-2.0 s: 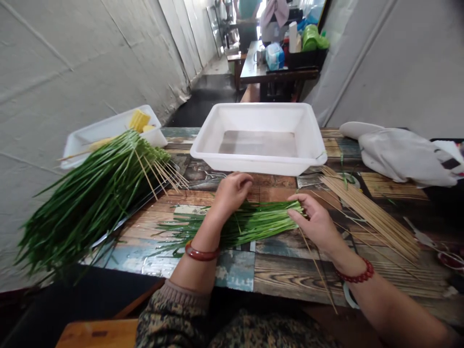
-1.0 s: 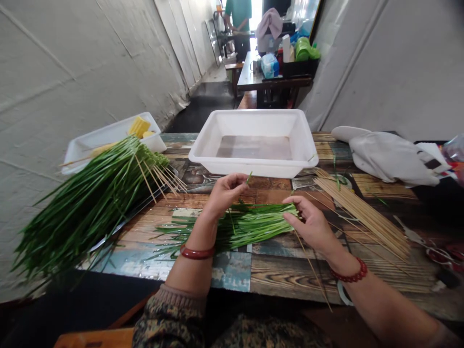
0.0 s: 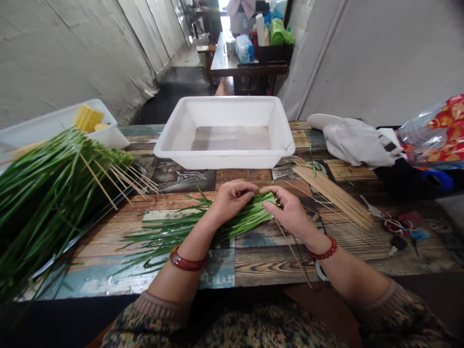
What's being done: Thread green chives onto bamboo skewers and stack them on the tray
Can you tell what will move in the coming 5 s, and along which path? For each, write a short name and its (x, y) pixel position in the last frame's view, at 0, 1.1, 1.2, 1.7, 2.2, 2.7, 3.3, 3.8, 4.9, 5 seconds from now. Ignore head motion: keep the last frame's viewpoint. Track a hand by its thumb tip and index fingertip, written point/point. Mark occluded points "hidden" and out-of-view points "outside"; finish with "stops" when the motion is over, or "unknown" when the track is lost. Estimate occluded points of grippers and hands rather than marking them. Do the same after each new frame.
bunch of green chives on a bamboo skewer: (226, 224) (229, 224) (229, 224) (229, 226) (222, 225) (222, 246) (223, 249) (215, 257) (229, 223) (227, 223)
left hand: (254, 194)/(260, 193) (257, 192)/(262, 193) (257, 192)/(262, 193) (253, 193)/(256, 195) (242, 186)/(248, 185) (210, 188)/(214, 186) (199, 195)/(200, 198) (185, 185)/(185, 182) (219, 195)/(215, 193) (212, 190)/(207, 189)
right hand: (264, 204)/(260, 194) (264, 203)/(260, 194) (264, 202)/(261, 193) (265, 202)/(261, 191) (264, 207)/(264, 197) (277, 258)/(268, 241) (276, 252)/(267, 238) (282, 283)/(269, 270) (278, 189)/(266, 192) (279, 188)/(266, 193)

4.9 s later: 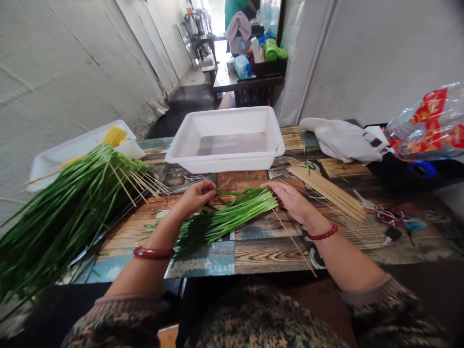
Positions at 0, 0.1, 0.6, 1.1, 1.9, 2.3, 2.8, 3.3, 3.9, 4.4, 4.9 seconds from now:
left hand: (219, 193)/(216, 192) (213, 189)/(210, 188) (231, 184)/(232, 183) (208, 180)/(209, 179) (223, 191)/(224, 193) (254, 184)/(255, 188) (255, 187)/(257, 191) (258, 194)/(259, 200) (258, 194)/(259, 202) (257, 193)/(261, 198) (260, 192)/(263, 197)
right hand: (270, 185)/(261, 190) (270, 184)/(261, 190) (270, 186)/(260, 190) (263, 203)/(260, 196) (264, 209)/(260, 200) (264, 199)/(259, 193) (264, 196)/(260, 191) (269, 191)/(262, 188) (273, 181)/(271, 189) (265, 203)/(262, 186) (263, 199)/(260, 188)

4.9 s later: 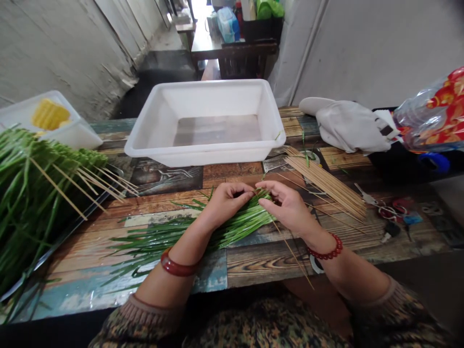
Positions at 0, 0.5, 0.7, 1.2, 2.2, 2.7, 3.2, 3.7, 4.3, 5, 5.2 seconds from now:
bunch of green chives on a bamboo skewer: (225, 227) (223, 229) (222, 229) (222, 231) (221, 230) (222, 234) (211, 239) (161, 248) (60, 328) (72, 330) (84, 326)
left hand: (255, 194)/(259, 198) (253, 196)/(258, 199) (253, 195)/(258, 199) (253, 195)/(258, 200) (250, 194)/(257, 196) (257, 200)/(260, 202) (256, 207)/(251, 214) (183, 190)/(200, 181) unknown
right hand: (259, 201)/(255, 188) (261, 201)/(256, 190) (261, 201)/(256, 191) (260, 201)/(255, 191) (260, 199)/(257, 193) (260, 202)/(259, 195) (266, 199)/(260, 181) (250, 204)/(239, 197) (161, 212)/(163, 218) (169, 220)/(190, 238) (189, 217)/(198, 234)

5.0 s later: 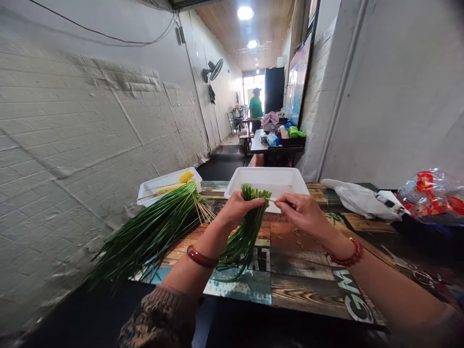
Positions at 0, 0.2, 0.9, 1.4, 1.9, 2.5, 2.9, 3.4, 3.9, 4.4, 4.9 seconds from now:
bunch of green chives on a bamboo skewer: (247, 228) (249, 229) (258, 230) (260, 230) (260, 229) (257, 222) (256, 227) (262, 226) (264, 229) stops
left hand: (268, 202)/(267, 200) (267, 201)/(266, 198) (272, 201)/(272, 201) (268, 200)/(263, 206) (264, 200)/(263, 199) (253, 190)/(250, 186) (277, 207)/(273, 203) (284, 208)/(279, 203) (278, 204)/(276, 205) stops
right hand: (277, 202)/(279, 212) (281, 204)/(281, 212) (290, 207)/(291, 216) (292, 209)/(292, 217) (292, 210)/(291, 217) (289, 203)/(287, 210) (284, 205)/(283, 212) (287, 207)/(286, 214) (291, 211)/(289, 217) stops

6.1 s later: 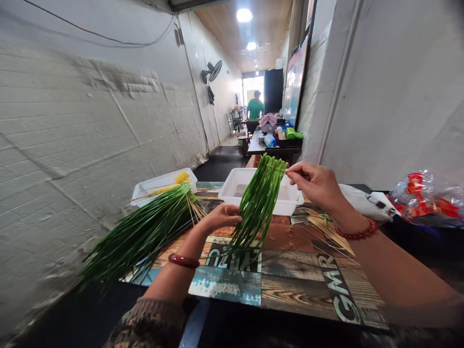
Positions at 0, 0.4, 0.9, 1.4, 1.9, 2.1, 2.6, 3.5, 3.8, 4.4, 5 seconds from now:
bunch of green chives on a bamboo skewer: (258, 205) (251, 207) (251, 220) (266, 202) (267, 188) (254, 196) (199, 220) (160, 210) (154, 215) (157, 213) hidden
left hand: (245, 220)/(248, 216) (237, 190)/(241, 179) (259, 216)/(263, 205) (263, 242)/(270, 233) (252, 219)/(248, 217) (239, 224)/(237, 223) (183, 245)/(183, 245) (156, 219)/(148, 204) (179, 222)/(166, 200) (173, 214)/(161, 194) (235, 270)/(238, 261)
right hand: (288, 173)/(285, 178) (274, 179)/(272, 184) (272, 194)/(270, 191) (290, 175)/(288, 172) (300, 175)/(301, 174) (287, 188)/(288, 187) (231, 215)/(231, 209) (190, 204)/(186, 201) (193, 209)/(191, 203) (237, 215)/(239, 216) (245, 291)/(241, 290)

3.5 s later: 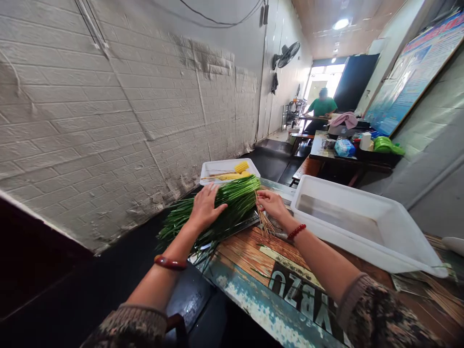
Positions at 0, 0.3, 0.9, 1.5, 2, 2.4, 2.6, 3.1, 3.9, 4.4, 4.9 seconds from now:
long single chive leaf: hidden hidden hidden hidden hidden hidden hidden hidden (389, 249) (332, 241) (323, 281)
short green chive scrap: hidden hidden hidden outside outside outside outside (441, 257) (392, 294) (404, 322) (404, 322)
left hand: (224, 204)/(219, 186) (241, 214)/(234, 186) (239, 204)/(231, 179) (311, 313)/(314, 299) (351, 300)/(349, 287) (370, 299)/(371, 290) (372, 294)/(368, 286) (375, 299)/(377, 294) (398, 309)/(414, 289) (332, 237)/(336, 240) (302, 225)/(313, 227)
right hand: (258, 199)/(254, 194) (260, 207)/(258, 198) (326, 241)/(321, 240) outside outside outside outside (451, 267)/(443, 252) (434, 314)/(422, 309) (454, 279)/(443, 272) (450, 288)/(451, 290)

